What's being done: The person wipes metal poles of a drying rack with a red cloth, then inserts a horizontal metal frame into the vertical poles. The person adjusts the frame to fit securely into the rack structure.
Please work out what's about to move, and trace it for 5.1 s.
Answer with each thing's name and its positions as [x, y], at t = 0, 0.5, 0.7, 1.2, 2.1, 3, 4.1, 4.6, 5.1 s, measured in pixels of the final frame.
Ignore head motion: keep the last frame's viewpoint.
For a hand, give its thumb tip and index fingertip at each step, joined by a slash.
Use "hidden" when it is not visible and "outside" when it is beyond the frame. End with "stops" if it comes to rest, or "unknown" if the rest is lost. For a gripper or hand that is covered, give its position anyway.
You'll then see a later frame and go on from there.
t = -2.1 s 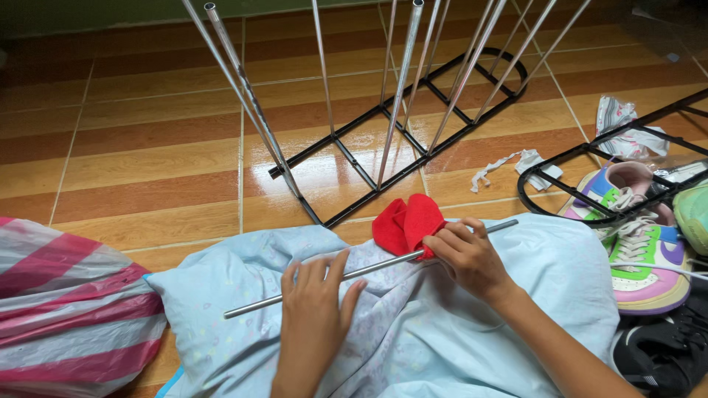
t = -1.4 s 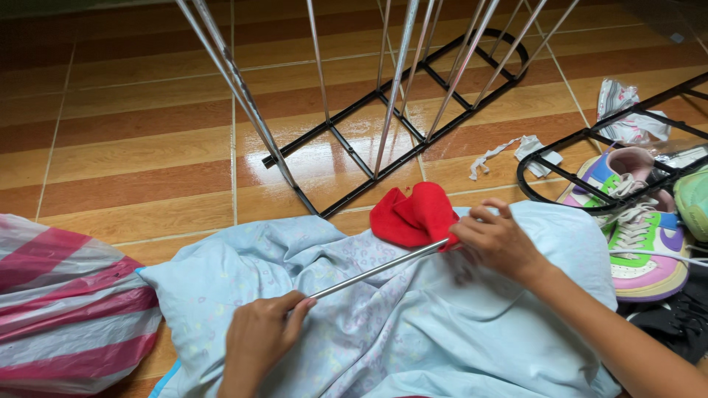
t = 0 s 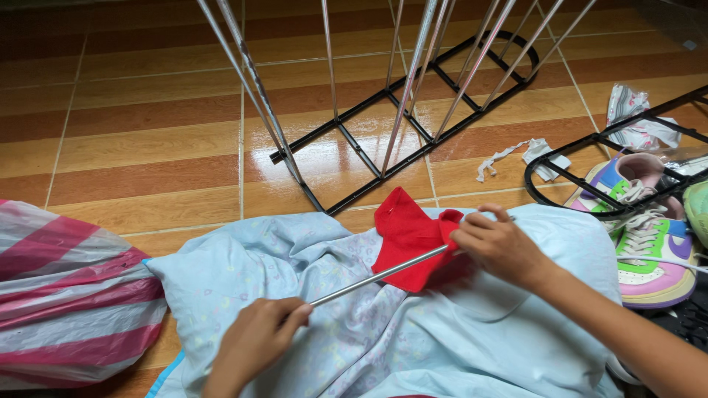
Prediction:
red cloth: [412, 240] [407, 242] [425, 238] [417, 239] [423, 240] [454, 179] [469, 191] [453, 198] [478, 191]
silver metal pole: [378, 276] [402, 264] [362, 272] [379, 270] [364, 272] [536, 90] [458, 248] [468, 243] [450, 267]
left hand: [309, 308]/[305, 320] [339, 289]/[343, 275] [290, 306]/[294, 286] [306, 305]/[302, 322] [289, 304]/[284, 292] [376, 255]/[377, 241] [423, 303]/[432, 319] [426, 303]/[421, 313] [384, 335]/[384, 353]
right hand: [465, 246]/[457, 240] [442, 259]/[438, 260] [483, 241]/[483, 233] [473, 229]/[464, 224] [476, 240]/[477, 235] [542, 130]/[525, 134] [487, 193]/[479, 189] [507, 187]/[490, 180] [535, 181]/[518, 169]

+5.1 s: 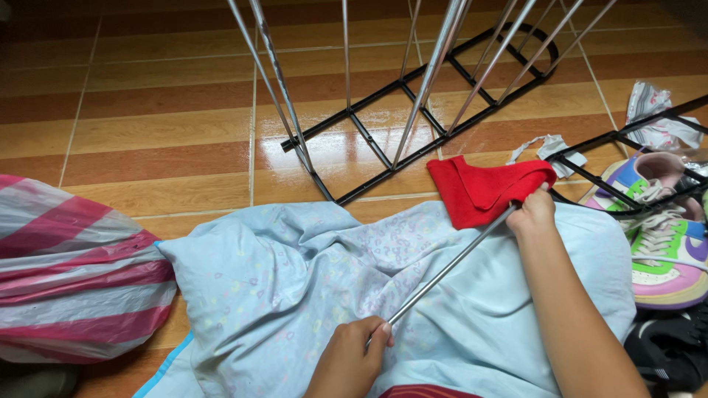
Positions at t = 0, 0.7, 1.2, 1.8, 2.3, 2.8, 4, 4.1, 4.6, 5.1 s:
red cloth: [485, 188] [419, 217] [455, 204] [411, 219] [456, 206] [423, 222] [430, 219] [433, 217] [421, 216] [426, 217]
silver metal pole: [454, 263] [460, 198] [443, 258] [451, 208] [443, 271] [467, 206] [569, 112] [514, 102] [363, 248] [353, 256]
left hand: [386, 328]/[385, 346] [423, 253]/[422, 265] [394, 307]/[387, 319] [417, 276]/[424, 297] [392, 329]/[394, 325] [428, 270]/[425, 282] [414, 247]/[381, 205] [420, 256]/[388, 212] [325, 265]/[323, 252] [282, 278]/[274, 275]
right hand: [543, 179]/[526, 166] [441, 230]/[420, 228] [501, 189]/[497, 184] [445, 230]/[423, 229] [521, 190]/[504, 183] [447, 237]/[424, 235] [476, 219]/[462, 218] [476, 209]/[472, 207] [454, 223]/[449, 220] [476, 233]/[471, 228]

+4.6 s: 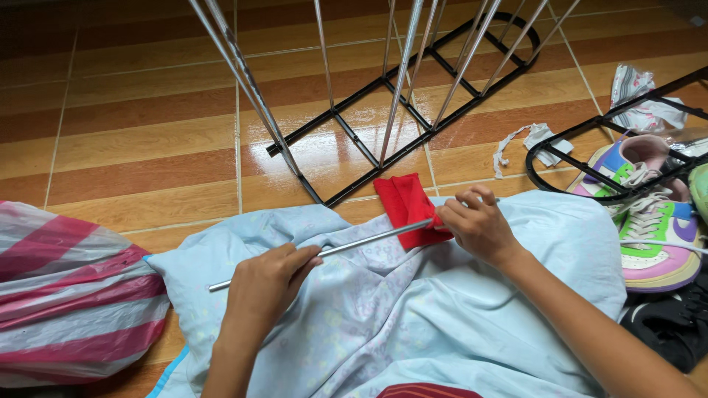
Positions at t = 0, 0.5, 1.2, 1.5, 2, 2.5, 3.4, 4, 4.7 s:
red cloth: [409, 208] [415, 209] [387, 220] [402, 214] [433, 189] stops
silver metal pole: [356, 243] [347, 251] [384, 261] [334, 264] [110, 124] [169, 171] [311, 136] stops
left hand: [318, 261]/[316, 248] [277, 276]/[269, 273] [345, 278]/[329, 279] [276, 290]/[266, 287] [215, 235]/[208, 223] [303, 193]/[300, 191] [325, 191]/[323, 187] stops
right hand: [444, 215]/[440, 211] [467, 223]/[462, 219] [416, 252]/[415, 253] [464, 215]/[458, 214] [399, 206]/[401, 178] [346, 239]/[342, 210] [340, 201]/[337, 189] [317, 186]/[315, 181] [317, 184]/[313, 181]

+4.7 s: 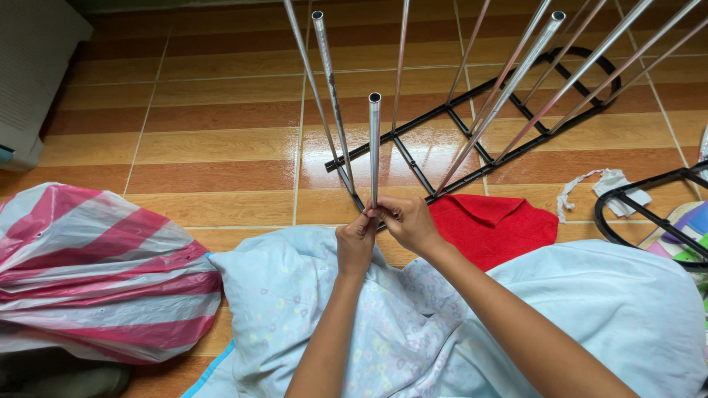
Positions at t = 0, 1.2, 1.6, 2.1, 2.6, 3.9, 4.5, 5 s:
red cloth: [492, 228] [492, 228] [492, 228] [492, 228] [492, 228] [513, 230] [455, 40] [415, 162]
silver metal pole: [374, 160] [386, 161] [394, 178] [386, 185] [393, 179] [312, 157] [326, 148] [328, 138]
black rack frame with upright silver poles: [468, 133] [468, 133] [469, 136] [461, 136] [469, 134] [464, 141] [458, 149] [462, 142]
left hand: [377, 215]/[376, 210] [371, 239]/[366, 228] [376, 240]/[371, 229] [375, 239]/[370, 230] [376, 237]/[370, 228] [361, 227]/[348, 210] [349, 153]/[353, 147] [322, 106]/[348, 135]
right hand: [374, 210]/[371, 206] [373, 206]/[372, 196] [435, 143]/[398, 134] [415, 126]/[404, 158] [434, 111]/[413, 146] [460, 240]/[473, 227] [516, 38]/[480, 34] [423, 152]/[422, 162]

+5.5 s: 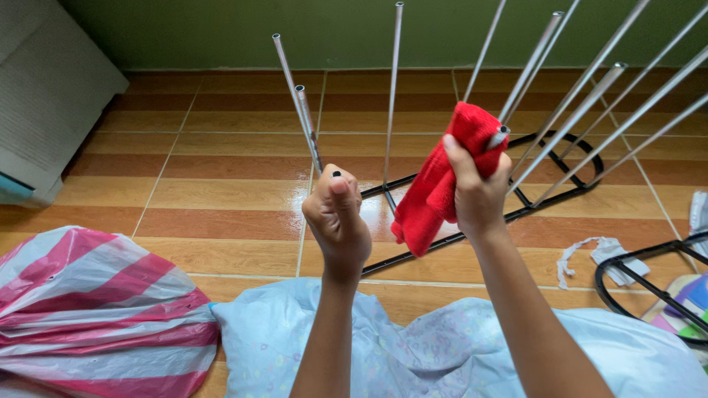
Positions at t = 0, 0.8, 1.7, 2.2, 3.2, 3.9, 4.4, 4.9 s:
red cloth: [445, 177] [441, 166] [422, 200] [347, 208] [371, 191] [394, 264] [503, 244] [488, 196]
silver metal pole: [337, 193] [334, 195] [335, 185] [326, 244] [343, 236] [201, 221] stops
black rack frame with upright silver poles: [454, 202] [453, 205] [454, 213] [464, 218] [464, 218] [464, 218] [468, 214] [417, 235]
left hand: [333, 181]/[350, 205] [332, 183]/[347, 208] [333, 170]/[358, 174] [333, 175]/[337, 146] [348, 171]/[321, 128] [330, 184]/[314, 172] [451, 181]/[442, 162] [341, 195]/[351, 187]
right hand: [450, 141]/[450, 155] [446, 132]/[444, 149] [448, 189]/[434, 193] [347, 220]/[331, 159] [368, 194]/[342, 206] [423, 255]/[401, 245] [569, 241]/[541, 216] [548, 186]/[509, 168]

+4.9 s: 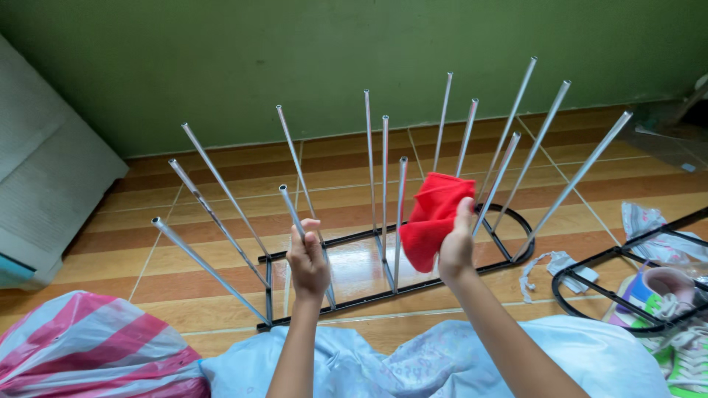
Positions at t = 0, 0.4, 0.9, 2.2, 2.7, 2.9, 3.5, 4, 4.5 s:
red cloth: [435, 218] [367, 206] [376, 262] [394, 284] [504, 197] [464, 177] [437, 267] [463, 177] [439, 265]
left hand: [308, 231]/[318, 225] [322, 216]/[300, 193] [345, 164]/[356, 168] [365, 168]/[375, 169] [360, 159]/[371, 160] [359, 161]/[370, 163] [362, 165]/[374, 165] stops
right hand: [471, 201]/[444, 192] [402, 170]/[379, 186] [373, 245]/[362, 255] [421, 271]/[408, 266] [565, 189]/[534, 161] [509, 141]/[481, 141] [466, 241]/[451, 245] [524, 122]/[496, 147] [470, 237]/[453, 247]

